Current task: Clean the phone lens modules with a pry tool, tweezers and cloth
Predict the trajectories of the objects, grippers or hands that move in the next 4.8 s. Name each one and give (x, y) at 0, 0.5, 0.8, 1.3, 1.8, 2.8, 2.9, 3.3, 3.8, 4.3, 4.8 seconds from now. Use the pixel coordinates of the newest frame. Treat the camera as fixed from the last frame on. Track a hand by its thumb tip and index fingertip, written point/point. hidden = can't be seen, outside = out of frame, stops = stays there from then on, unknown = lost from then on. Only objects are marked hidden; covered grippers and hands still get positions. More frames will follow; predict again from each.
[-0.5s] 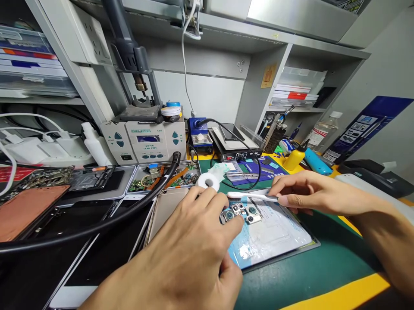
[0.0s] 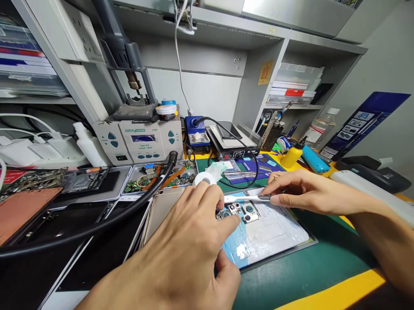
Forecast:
left hand: (216, 250)/(236, 234) (217, 247)/(243, 224) (216, 248)/(242, 226) (214, 251)/(243, 224) (215, 251)/(239, 233) (218, 249)/(238, 233) (218, 251)/(239, 234) (220, 251)/(242, 230) (219, 252)/(239, 229) (219, 250)/(241, 227) (221, 245)/(240, 232)
right hand: (272, 202)/(262, 199) (274, 200)/(264, 197) (274, 198)/(265, 196) (273, 199)/(265, 197) (270, 199)/(265, 199) (271, 197)/(265, 195) (272, 195)/(265, 194) (269, 194)/(265, 191) (267, 190)/(281, 196) stops

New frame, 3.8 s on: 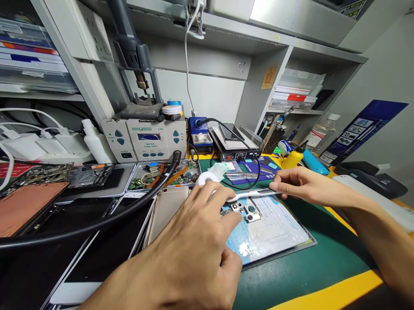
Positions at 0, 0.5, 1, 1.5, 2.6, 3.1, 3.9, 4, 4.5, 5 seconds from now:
left hand: (223, 248)/(242, 227) (222, 247)/(244, 225) (225, 242)/(243, 231) (225, 240)/(242, 231) stops
right hand: (269, 191)/(282, 197) (268, 191)/(281, 198) (268, 190)/(281, 197) (269, 190)/(281, 196) (269, 187)/(281, 192) (268, 189)/(280, 193) (270, 190)/(282, 194) (270, 190)/(282, 194) (268, 186)/(284, 192) (269, 184)/(287, 190)

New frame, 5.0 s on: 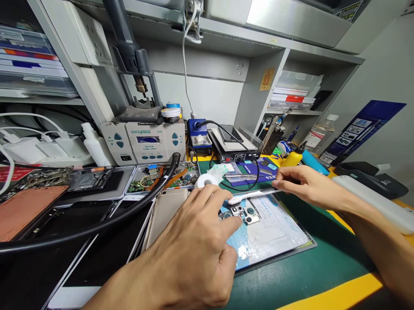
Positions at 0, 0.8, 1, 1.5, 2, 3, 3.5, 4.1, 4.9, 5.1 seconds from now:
white toothbrush: (258, 194) (260, 192) (261, 192) (262, 192) (257, 194) (251, 199) (253, 198) stops
right hand: (268, 186)/(286, 191) (274, 180)/(290, 189) (274, 180)/(290, 189) (275, 179)/(288, 187) (270, 184)/(286, 189) (267, 193)/(286, 199) (269, 193)/(288, 199) (271, 189)/(290, 194) stops

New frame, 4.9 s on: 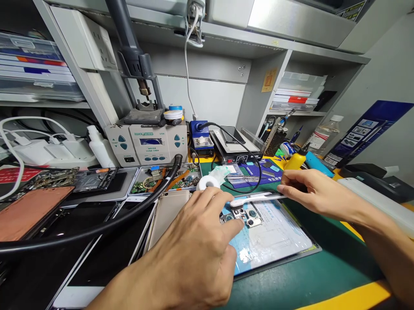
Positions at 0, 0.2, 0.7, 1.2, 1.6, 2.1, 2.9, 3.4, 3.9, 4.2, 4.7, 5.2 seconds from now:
white toothbrush: (260, 198) (258, 199) (253, 202) (252, 204) (255, 201) (256, 200) (261, 197) (257, 199) stops
right hand: (275, 189)/(294, 196) (273, 190)/(291, 197) (269, 195)/(286, 202) (269, 198)/(287, 203) (270, 196)/(289, 202) (270, 193)/(290, 199) (273, 189)/(295, 196) (273, 192)/(290, 198) (270, 194)/(287, 200) (270, 194)/(287, 201) (271, 192)/(288, 199) (271, 192)/(288, 198)

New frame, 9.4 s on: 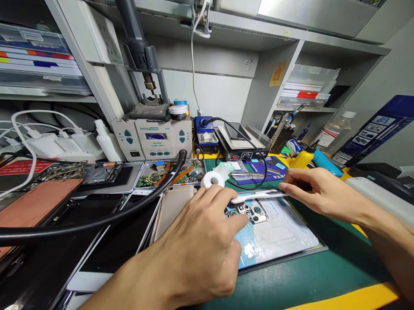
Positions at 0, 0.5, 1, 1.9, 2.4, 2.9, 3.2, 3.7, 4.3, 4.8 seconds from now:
left hand: (231, 234)/(247, 230) (231, 234)/(247, 228) (231, 234)/(247, 229) (231, 234)/(247, 230) (230, 233)/(247, 230) (231, 234)/(248, 230) (231, 234)/(247, 230) (231, 234)/(250, 228) (230, 232)/(249, 225) (228, 230)/(249, 222)

